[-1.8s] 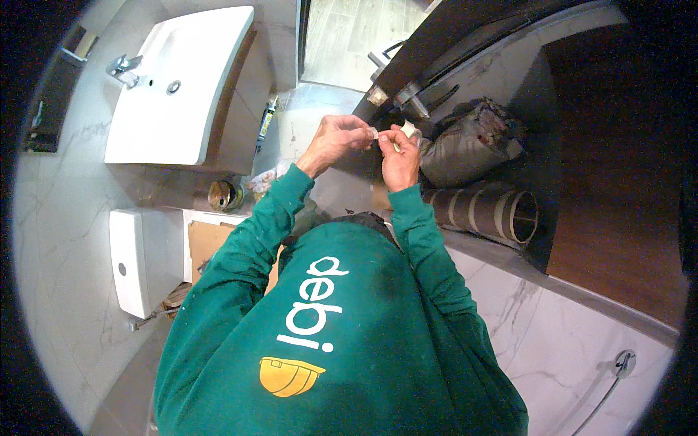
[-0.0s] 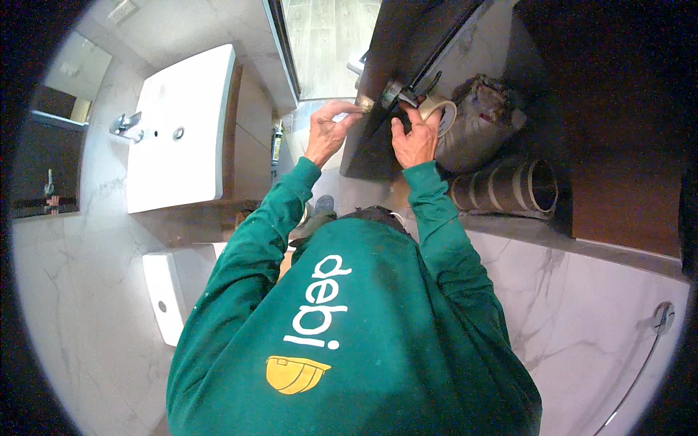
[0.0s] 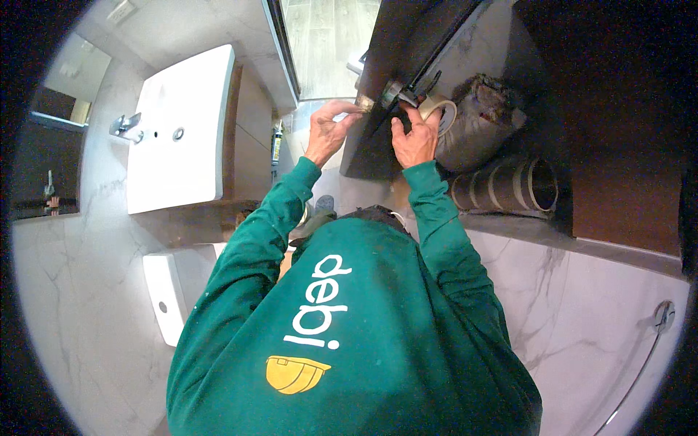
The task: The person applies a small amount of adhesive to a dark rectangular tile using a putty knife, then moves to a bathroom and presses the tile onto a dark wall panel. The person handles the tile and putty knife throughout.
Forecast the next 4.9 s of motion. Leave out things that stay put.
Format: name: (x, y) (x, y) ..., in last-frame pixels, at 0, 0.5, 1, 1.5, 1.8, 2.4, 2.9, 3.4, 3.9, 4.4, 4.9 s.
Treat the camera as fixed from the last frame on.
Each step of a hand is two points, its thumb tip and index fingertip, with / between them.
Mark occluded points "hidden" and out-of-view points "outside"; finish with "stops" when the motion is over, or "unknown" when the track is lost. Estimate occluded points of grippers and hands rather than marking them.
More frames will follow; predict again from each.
roll of masking tape: (438, 113) (438, 112) (440, 114) (438, 111) (436, 111) (437, 112) (439, 111) (440, 111) (440, 110) (451, 94) (456, 88)
dark brown door with lever handle: (401, 71) (401, 69) (402, 72) (400, 71) (397, 69) (396, 69) (400, 68) (399, 66) (405, 62) (432, 37) (437, 35)
left hand: (358, 114)/(356, 108) (360, 113)/(358, 107) (364, 114)/(361, 108) (362, 113)/(361, 107) (362, 113)/(361, 106) (363, 111)/(357, 106) (354, 114)/(350, 107) (361, 110)/(354, 108) (363, 110)/(355, 106) (371, 107)/(361, 102) (369, 110)/(366, 109)
right hand: (395, 119)/(404, 102) (396, 115)/(405, 99) (397, 117)/(405, 101) (395, 117)/(404, 101) (393, 117)/(403, 101) (393, 117)/(403, 100) (393, 117)/(406, 103) (395, 118)/(403, 101) (395, 116)/(406, 98) (391, 111)/(419, 80) (400, 106)/(423, 81)

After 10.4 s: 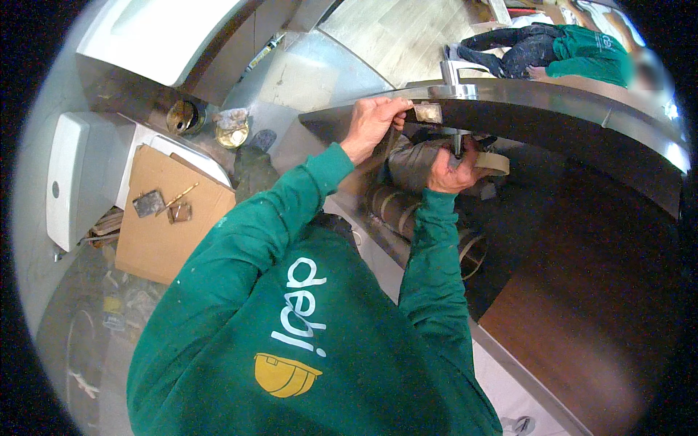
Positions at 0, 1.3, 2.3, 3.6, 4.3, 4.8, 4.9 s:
roll of masking tape: (492, 165) (490, 169) (493, 166) (482, 159) (477, 153) (477, 161) (477, 161)
left hand: (408, 102)/(406, 112) (411, 115)/(403, 121) (411, 120)/(406, 130) (399, 98)/(397, 105) (404, 116)/(401, 115) (415, 121)/(409, 114) (415, 120)/(409, 114)
right hand: (447, 146)/(465, 135) (444, 143)/(466, 134) (449, 143)/(467, 138) (436, 138)/(455, 128) (434, 134)/(454, 124) (429, 140)/(453, 130) (429, 140)/(453, 129)

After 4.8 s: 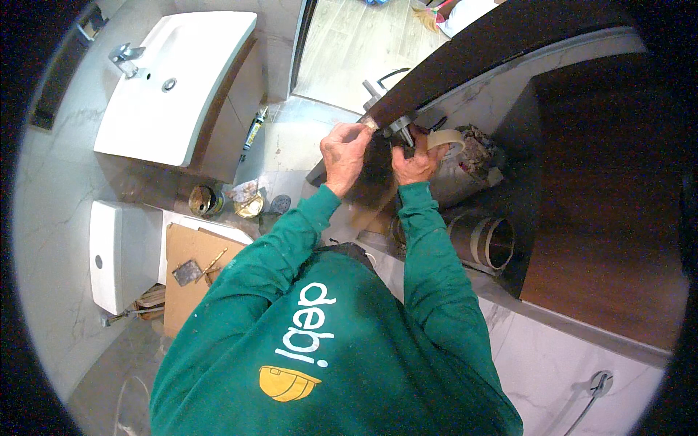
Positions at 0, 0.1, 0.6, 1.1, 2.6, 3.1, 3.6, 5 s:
roll of masking tape: (445, 143) (445, 143) (445, 142) (447, 145) (330, 226) (212, 268) (189, 267) hidden
dark brown door with lever handle: (438, 76) (437, 76) (434, 77) (428, 78) (500, 131) stops
left hand: (368, 131)/(364, 128) (368, 130)/(363, 128) (364, 129)/(360, 128) (358, 127)/(356, 122) (323, 229)/(327, 209) (208, 274)/(204, 275) (187, 272)/(189, 275) (259, 93)/(257, 102)
right hand: (396, 143)/(410, 126) (395, 144)/(411, 125) (403, 143)/(413, 129) (405, 147)/(415, 131) (330, 209)/(326, 206) (360, 219)/(363, 215) (380, 244)/(381, 242) (386, 127)/(384, 130)

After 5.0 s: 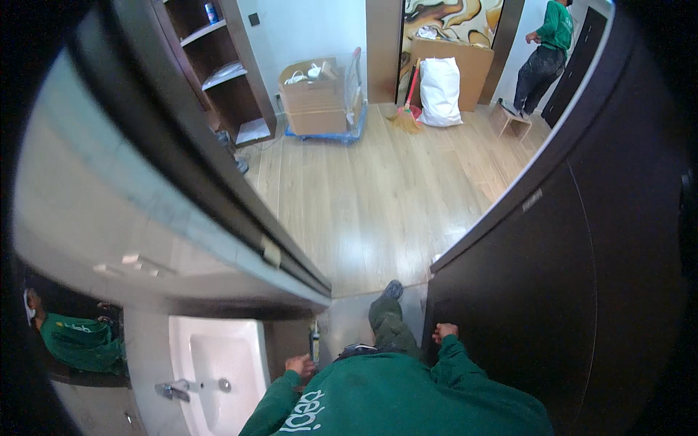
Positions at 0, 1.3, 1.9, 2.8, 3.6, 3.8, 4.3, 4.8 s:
left hand: (308, 354)/(310, 358) (347, 119)/(344, 125) (440, 127)/(436, 130) (533, 123)/(532, 124) (573, 168)/(571, 168) (596, 176)/(594, 177) (573, 190)/(569, 188) (584, 202)/(580, 202)
right hand: (436, 324)/(435, 325) (459, 31)/(451, 32) (532, 46)/(527, 43) (581, 73)/(576, 68) (635, 124)/(634, 118) (645, 142)/(645, 139) (633, 226)/(631, 230) (642, 229)/(641, 230)

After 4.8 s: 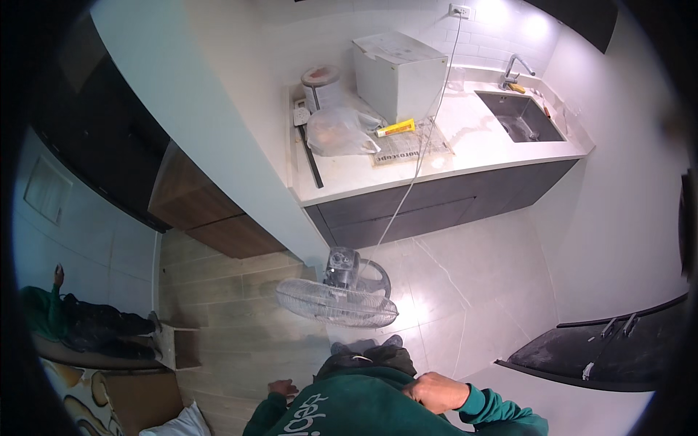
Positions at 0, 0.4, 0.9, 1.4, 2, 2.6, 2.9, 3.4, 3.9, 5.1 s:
left hand: (295, 383)/(295, 384) (286, 385)/(292, 387) (363, 399)/(364, 397) (353, 406)/(347, 399) (291, 418)/(297, 418) (296, 434)/(297, 429) (278, 421)/(279, 417) outside outside outside
right hand: (410, 410)/(407, 401) (423, 399)/(418, 390) (463, 322)/(453, 326) (357, 360)/(356, 360) (232, 381)/(235, 379) (160, 412)/(160, 408) outside (179, 403)/(180, 403) outside unknown

